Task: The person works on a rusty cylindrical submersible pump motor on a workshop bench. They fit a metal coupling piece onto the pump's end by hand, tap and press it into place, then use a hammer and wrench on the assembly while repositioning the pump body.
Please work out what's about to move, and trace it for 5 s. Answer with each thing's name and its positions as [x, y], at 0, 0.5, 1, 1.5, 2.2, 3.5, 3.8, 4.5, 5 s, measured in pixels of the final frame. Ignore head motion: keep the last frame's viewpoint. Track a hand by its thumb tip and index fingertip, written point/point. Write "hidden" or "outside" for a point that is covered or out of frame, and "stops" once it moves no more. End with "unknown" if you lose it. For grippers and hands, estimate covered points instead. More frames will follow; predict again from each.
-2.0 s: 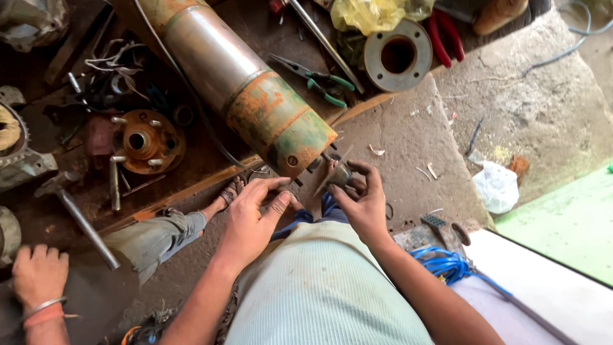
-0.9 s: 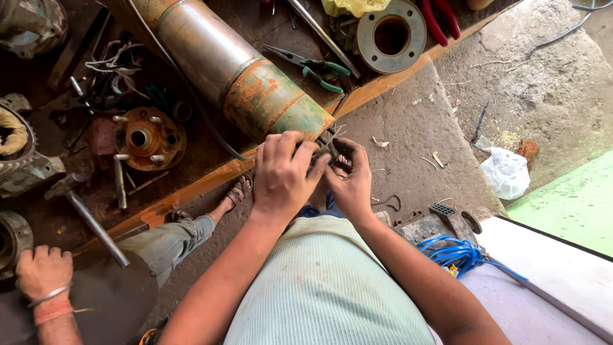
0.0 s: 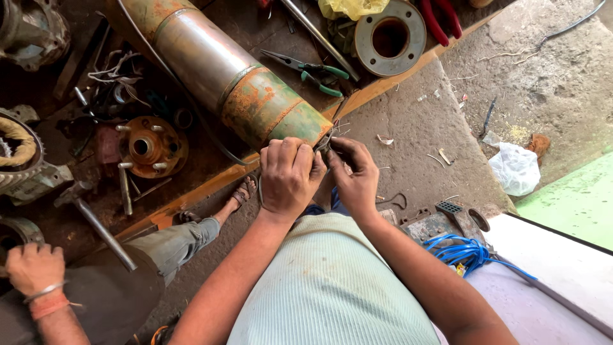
dark round rubber diaphragm cap: [325, 146] [322, 149] [322, 156] [322, 159] [318, 159] [294, 177] [312, 165] [325, 158] [327, 156]
left hand: [319, 154]/[310, 153] [319, 153]/[310, 144] [315, 164]/[300, 152] [313, 174]/[302, 166] [303, 186]/[290, 179] [306, 180]/[289, 175] [305, 176]/[287, 174] [320, 173]/[315, 168] [320, 167]/[315, 165]
right hand: [329, 154]/[334, 140] [332, 144]/[336, 125] [352, 138]/[351, 129] [339, 146]/[337, 142] [341, 139]/[346, 132] [317, 176]/[307, 170] [318, 173]/[319, 152] [326, 163]/[321, 155] [324, 155]/[325, 158]

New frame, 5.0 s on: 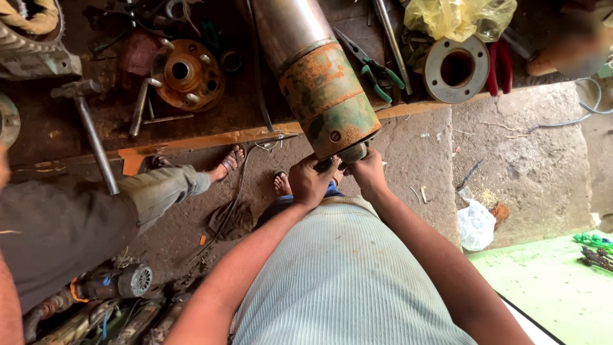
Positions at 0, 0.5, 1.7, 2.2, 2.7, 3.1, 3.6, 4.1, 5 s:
round flanged metal coupling: [456, 69] [456, 69] [456, 69] [459, 73] [485, 75] [441, 169] [360, 173] [361, 161] [369, 161]
left hand: [338, 160]/[332, 157] [334, 158]/[321, 153] [313, 162]/[314, 154] [306, 168]/[329, 157] [318, 175]/[323, 163] [345, 200]/[341, 171] [337, 178]/[343, 160] [350, 169]/[354, 153] [362, 169]/[351, 151]
right hand: [342, 151]/[342, 154] [377, 135]/[376, 125] [384, 134]/[392, 122] [414, 99]/[448, 81] [462, 97]/[487, 80] [471, 184]/[465, 144] [390, 170]/[379, 155] [395, 147]/[374, 140] [392, 135]/[367, 138]

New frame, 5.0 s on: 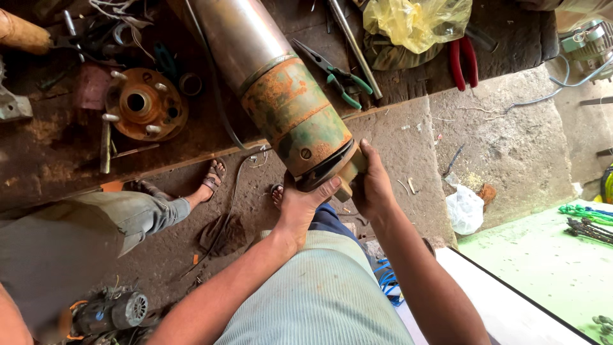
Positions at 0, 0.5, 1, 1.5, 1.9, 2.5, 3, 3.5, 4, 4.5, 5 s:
round flanged metal coupling: [343, 174] [332, 178] [329, 185] [331, 181] [331, 181] [333, 182] [327, 179] stops
left hand: [338, 183]/[326, 162] [325, 186]/[306, 158] [323, 198]/[302, 159] [323, 197]/[301, 162] [324, 192]/[303, 158] [328, 195]/[297, 158] [321, 202]/[297, 166] [316, 208]/[296, 170] [311, 215]/[300, 176] [314, 213]/[300, 175] [318, 212]/[300, 174]
right hand: [367, 141]/[342, 146] [366, 156]/[350, 160] [362, 157]/[345, 150] [364, 160]/[347, 151] [365, 158]/[346, 152] [378, 174]/[355, 167] [367, 176]/[356, 167] [359, 178]/[355, 165] [359, 186]/[358, 168] [362, 181]/[358, 167] [362, 178]/[358, 166]

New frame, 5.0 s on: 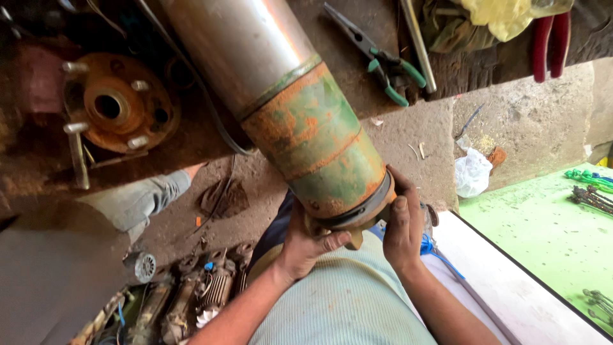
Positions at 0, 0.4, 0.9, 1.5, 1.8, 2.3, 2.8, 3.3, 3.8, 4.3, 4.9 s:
rusty cylindrical pump motor: [283, 90] [283, 90] [283, 90] [283, 90] [283, 90] [283, 90] [283, 90] [263, 60] [260, 52] [256, 47] [251, 56]
round flanged metal coupling: [365, 220] [366, 219] [363, 222] [361, 221] [361, 219] [362, 216] [360, 207] [356, 203] [366, 197] [365, 193] [365, 208]
left hand: [348, 238]/[322, 179] [348, 240]/[321, 178] [344, 240]/[324, 176] [344, 236]/[322, 175] [343, 234]/[320, 172] [346, 232]/[317, 169] [352, 221]/[315, 169] [348, 212]/[391, 192] [366, 206]/[398, 192] [355, 194]/[387, 182] [344, 214]/[389, 177]
right hand: [404, 200]/[392, 170] [401, 200]/[392, 165] [399, 202]/[393, 166] [399, 200]/[390, 165] [400, 192]/[388, 162] [407, 186]/[401, 141] [413, 169]/[401, 148] [421, 168]/[411, 138] [464, 230]/[457, 191] [442, 218]/[440, 177] [451, 218]/[455, 185]

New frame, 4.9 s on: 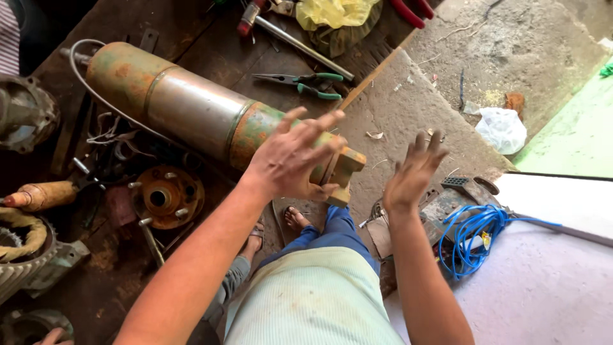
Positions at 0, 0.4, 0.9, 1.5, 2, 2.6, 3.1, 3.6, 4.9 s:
rusty cylindrical pump motor: [211, 117] [213, 115] [217, 111] [224, 100] [213, 105] [220, 112] stops
round flanged metal coupling: [342, 172] [345, 166] [346, 158] [349, 153] [346, 158] [342, 168] stops
yellow plastic bag: [335, 12] [335, 12] [335, 12] [335, 12] [335, 12] [335, 12] [335, 12] outside outside
left hand: [334, 188]/[340, 140] [335, 173]/[333, 131] [338, 164]/[338, 122] [351, 134]/[350, 94] [303, 132]/[287, 114] [293, 158]/[274, 151] [313, 177]/[291, 170] [263, 178]/[246, 176] [330, 37]/[317, 45]
right hand: [438, 154]/[432, 131] [402, 154]/[391, 134] [384, 144]/[364, 131] [398, 129]/[382, 116] [411, 148]/[395, 138] [393, 86]/[378, 91] outside outside [345, 62]/[330, 51]

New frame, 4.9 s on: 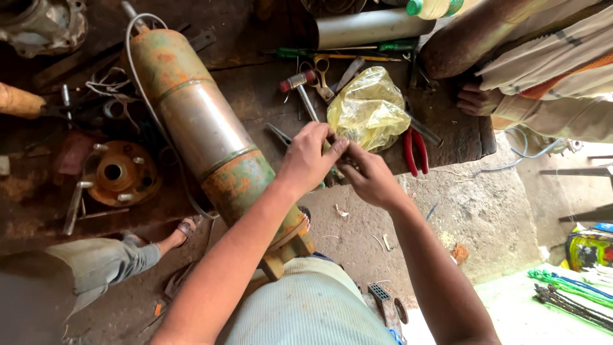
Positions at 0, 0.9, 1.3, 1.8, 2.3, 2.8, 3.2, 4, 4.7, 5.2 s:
yellow plastic bag: [369, 110] [372, 106] [373, 106] [373, 105] [363, 123] stops
left hand: [343, 142]/[330, 139] [327, 146]/[329, 131] [260, 175]/[262, 163] [264, 170]/[267, 161] [263, 168]/[266, 162] [272, 200]/[273, 192] [263, 241]/[265, 234] [278, 245]/[296, 222] [279, 244]/[291, 226] [279, 245]/[291, 226]
right hand: [343, 165]/[338, 147] [373, 101]/[369, 88] [382, 107]/[367, 88] [372, 100]/[361, 87] [354, 198]/[356, 184] [299, 258]/[297, 243] [292, 254]/[299, 244] [294, 251]/[300, 239] [299, 254]/[301, 240] [294, 251]/[301, 240]

